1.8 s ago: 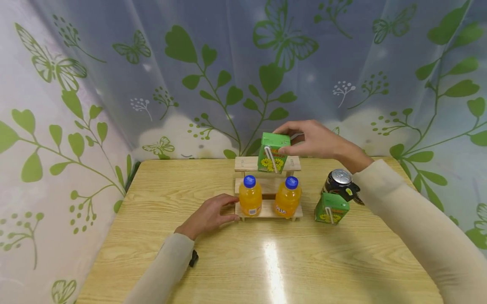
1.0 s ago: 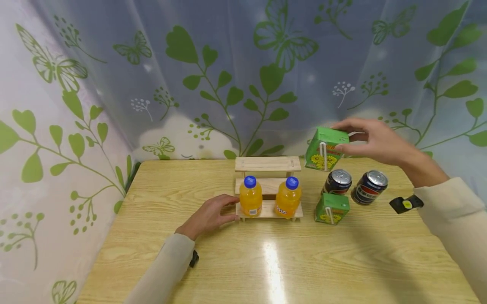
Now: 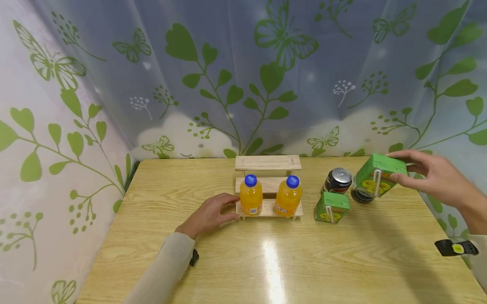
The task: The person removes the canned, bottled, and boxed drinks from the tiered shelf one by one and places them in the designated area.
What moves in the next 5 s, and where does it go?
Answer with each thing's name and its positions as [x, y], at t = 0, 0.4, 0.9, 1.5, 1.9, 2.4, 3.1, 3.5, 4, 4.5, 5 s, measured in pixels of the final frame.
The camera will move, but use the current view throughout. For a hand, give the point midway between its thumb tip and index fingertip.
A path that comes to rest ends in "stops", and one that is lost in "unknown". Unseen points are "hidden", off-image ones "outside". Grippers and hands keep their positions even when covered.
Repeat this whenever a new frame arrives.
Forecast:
green drink carton: [379, 176] [385, 189] [377, 204] [370, 212] stops
right hand: [382, 166] [386, 180] [377, 195] [371, 203] [370, 204] [372, 197] [344, 178] [325, 178] [306, 182] [295, 189] [288, 188]

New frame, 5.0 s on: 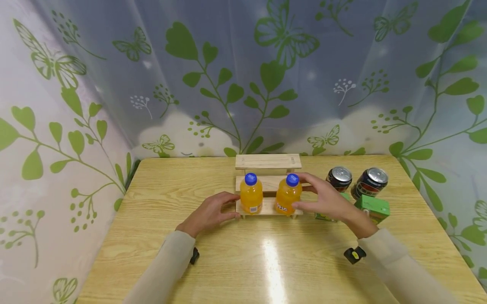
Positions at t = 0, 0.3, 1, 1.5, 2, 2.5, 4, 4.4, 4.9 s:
orange soda bottle with blue cap: [288, 195] [289, 195] [301, 189] [325, 185] [358, 187] [403, 186] [413, 211] stops
right hand: [288, 187] [288, 187] [301, 182] [326, 177] [360, 179] [404, 176] [412, 202] stops

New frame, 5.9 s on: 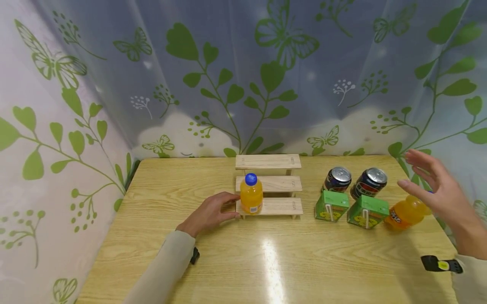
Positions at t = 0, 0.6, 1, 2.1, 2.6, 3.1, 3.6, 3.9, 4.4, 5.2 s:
orange soda bottle with blue cap: [251, 194] [251, 194] [251, 194] [251, 194] [251, 194] [251, 194] [251, 194] [251, 194] [259, 191] [300, 191]
right hand: [396, 165] [350, 159] [322, 160] [275, 174] [260, 182] [252, 188] [251, 187] [251, 187] [261, 184] [303, 184]

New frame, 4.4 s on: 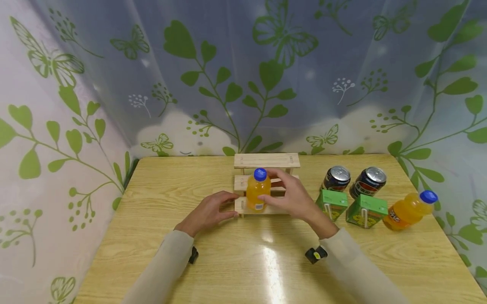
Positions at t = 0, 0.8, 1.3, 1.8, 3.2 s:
orange soda bottle with blue cap: [258, 190] [299, 190] [326, 197] [341, 213] [342, 230]
right hand: [259, 183] [301, 183] [330, 190] [344, 205] [345, 219]

